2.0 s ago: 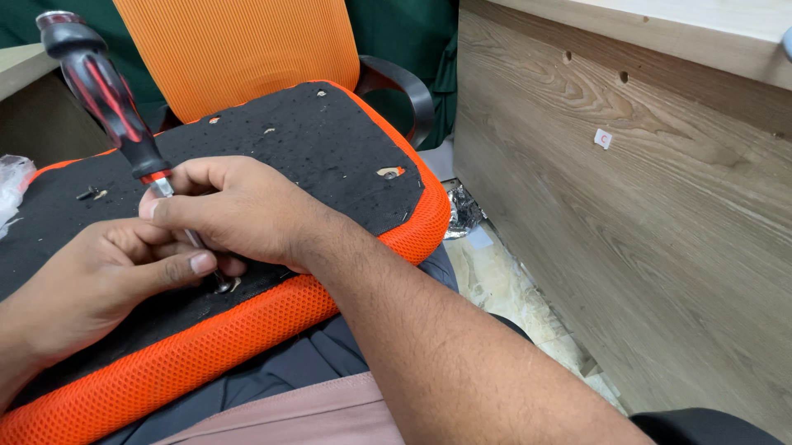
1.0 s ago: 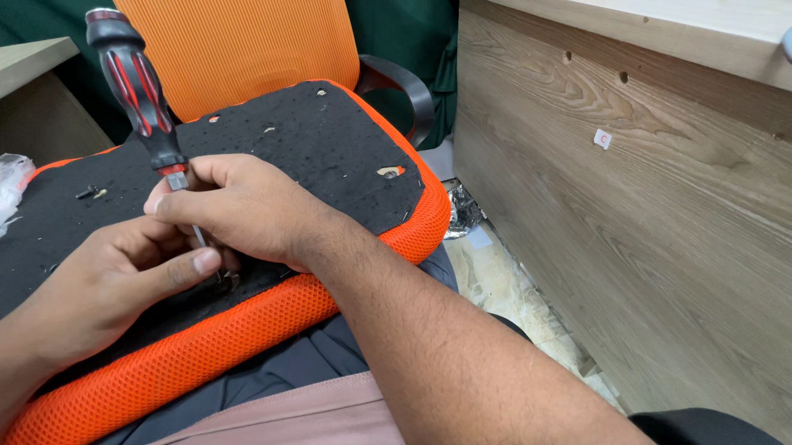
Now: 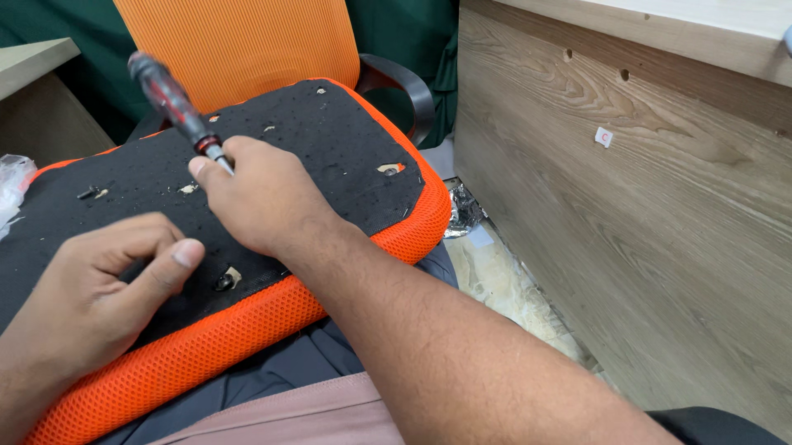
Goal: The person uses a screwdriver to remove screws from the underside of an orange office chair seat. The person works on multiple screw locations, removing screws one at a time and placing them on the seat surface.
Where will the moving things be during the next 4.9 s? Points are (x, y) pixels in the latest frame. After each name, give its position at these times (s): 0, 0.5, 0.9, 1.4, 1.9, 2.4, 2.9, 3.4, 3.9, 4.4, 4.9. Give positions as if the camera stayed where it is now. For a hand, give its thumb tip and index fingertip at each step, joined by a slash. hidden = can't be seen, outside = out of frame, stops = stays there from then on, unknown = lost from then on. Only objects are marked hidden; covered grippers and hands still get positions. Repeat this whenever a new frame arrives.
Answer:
black and red screwdriver: (204, 141) (163, 229) (156, 231) (166, 228) stops
left hand: (193, 253)/(166, 278) (181, 239)/(169, 219) (182, 244)/(172, 226) stops
right hand: (190, 165)/(216, 182) (174, 240)/(193, 228) (180, 304)/(194, 277) (215, 300)/(220, 283) (209, 302)/(227, 291) (200, 305)/(205, 293) (211, 309)/(228, 295) (209, 304)/(206, 293) (211, 297)/(226, 286) (209, 303)/(221, 289) (208, 305)/(217, 285)

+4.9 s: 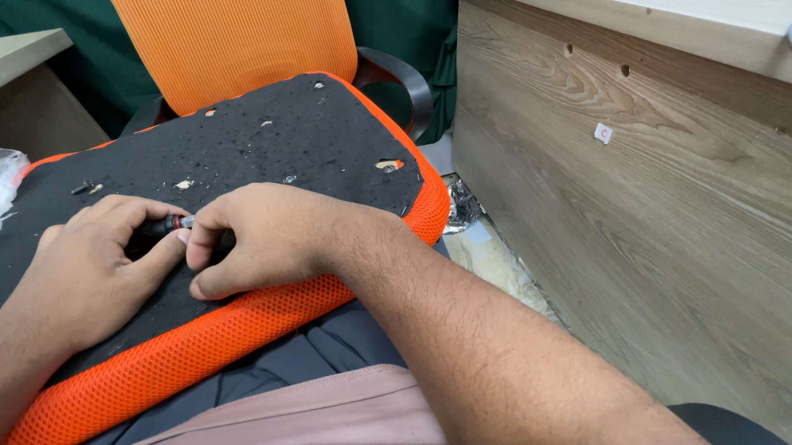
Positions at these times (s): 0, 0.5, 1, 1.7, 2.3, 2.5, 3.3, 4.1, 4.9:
right hand: (204, 302)/(213, 282) (209, 300)/(223, 292) (208, 298)/(207, 285) (208, 303)/(215, 280) (205, 304)/(202, 282) (200, 309)/(224, 276) (209, 302)/(226, 285) (202, 305)/(201, 287) (201, 311)/(197, 289)

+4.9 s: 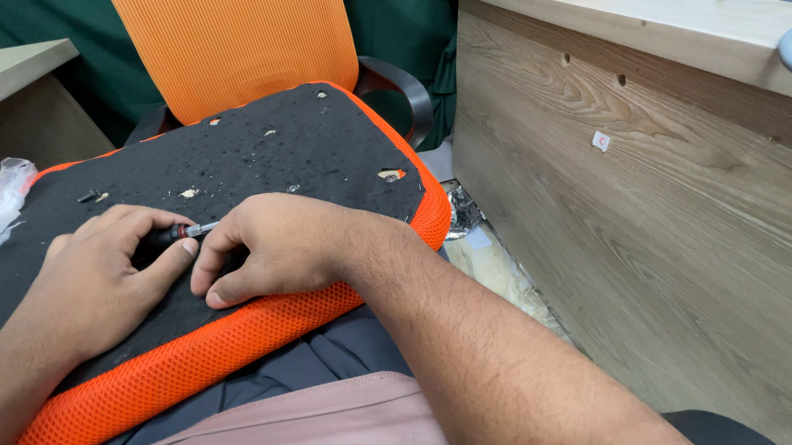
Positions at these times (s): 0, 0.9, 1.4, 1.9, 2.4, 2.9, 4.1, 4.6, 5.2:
right hand: (205, 315)/(200, 293) (214, 308)/(230, 283) (211, 305)/(224, 287) (208, 307)/(207, 292) (215, 313)/(216, 296) (214, 311)/(220, 284) (210, 308)/(197, 285) (215, 305)/(226, 276) (198, 313)/(204, 279)

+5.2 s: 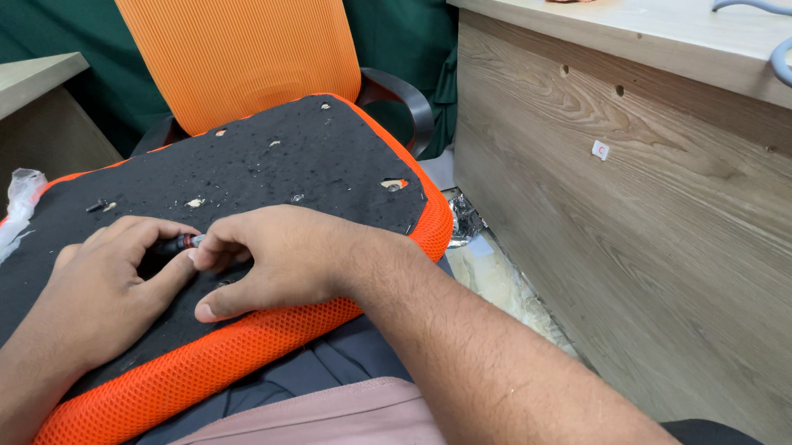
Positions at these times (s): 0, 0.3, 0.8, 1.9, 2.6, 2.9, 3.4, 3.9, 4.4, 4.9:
right hand: (203, 320)/(208, 285) (204, 317)/(196, 295) (216, 319)/(230, 299) (207, 313)/(190, 299) (212, 310)/(198, 298) (222, 313)/(187, 292) (216, 317)/(231, 280) (216, 315)/(230, 293) (210, 310)/(212, 281) (216, 309)/(197, 294)

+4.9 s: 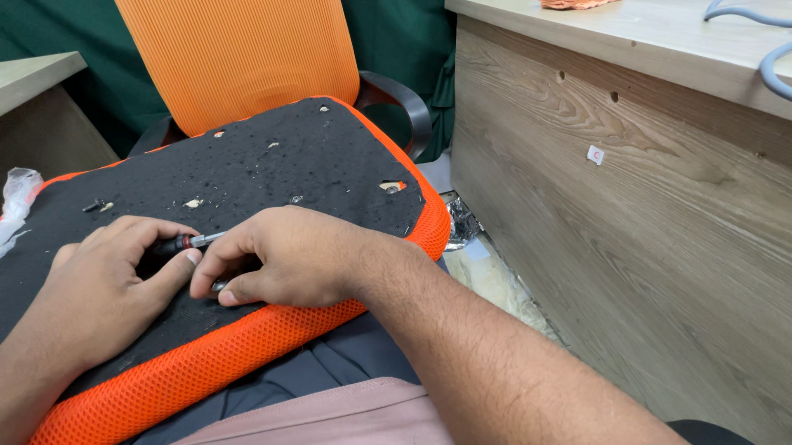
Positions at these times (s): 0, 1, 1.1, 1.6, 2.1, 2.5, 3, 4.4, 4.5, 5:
black screw: (219, 286) (217, 286) (218, 286) (217, 286) (218, 285) (221, 281) (218, 283) (251, 227) (248, 228) (234, 230)
right hand: (215, 308)/(196, 294) (223, 318)/(247, 296) (216, 318)/(233, 297) (210, 319)/(225, 288) (206, 311)/(196, 286) (209, 314)/(215, 278) (202, 304)/(190, 286) (242, 214)/(247, 201) (245, 210)/(255, 199) (205, 266)/(217, 241)

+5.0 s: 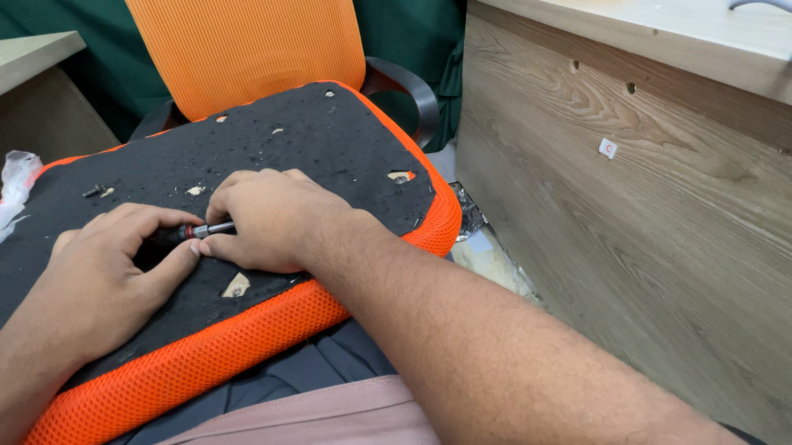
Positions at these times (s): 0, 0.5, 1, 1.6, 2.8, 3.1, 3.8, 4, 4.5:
black and red screwdriver: (176, 234) (182, 182) (289, 54) (265, 65) (242, 81) (252, 81) (305, 94) (282, 90) (290, 86)
left hand: (201, 249)/(187, 230) (183, 239)/(101, 154) (267, 215)/(271, 181) (294, 212)/(295, 185) (282, 185)/(277, 187) (294, 186)/(276, 196) (299, 194)/(295, 190) (295, 193)/(288, 189) (297, 202)/(286, 200)
right hand: (206, 249)/(220, 225) (221, 188)/(235, 183) (280, 100)/(271, 86) (271, 117)/(266, 99) (253, 130)/(264, 103) (269, 127)/(263, 120) (279, 97)/(298, 96) (259, 89)/(283, 100) (274, 81)/(284, 67)

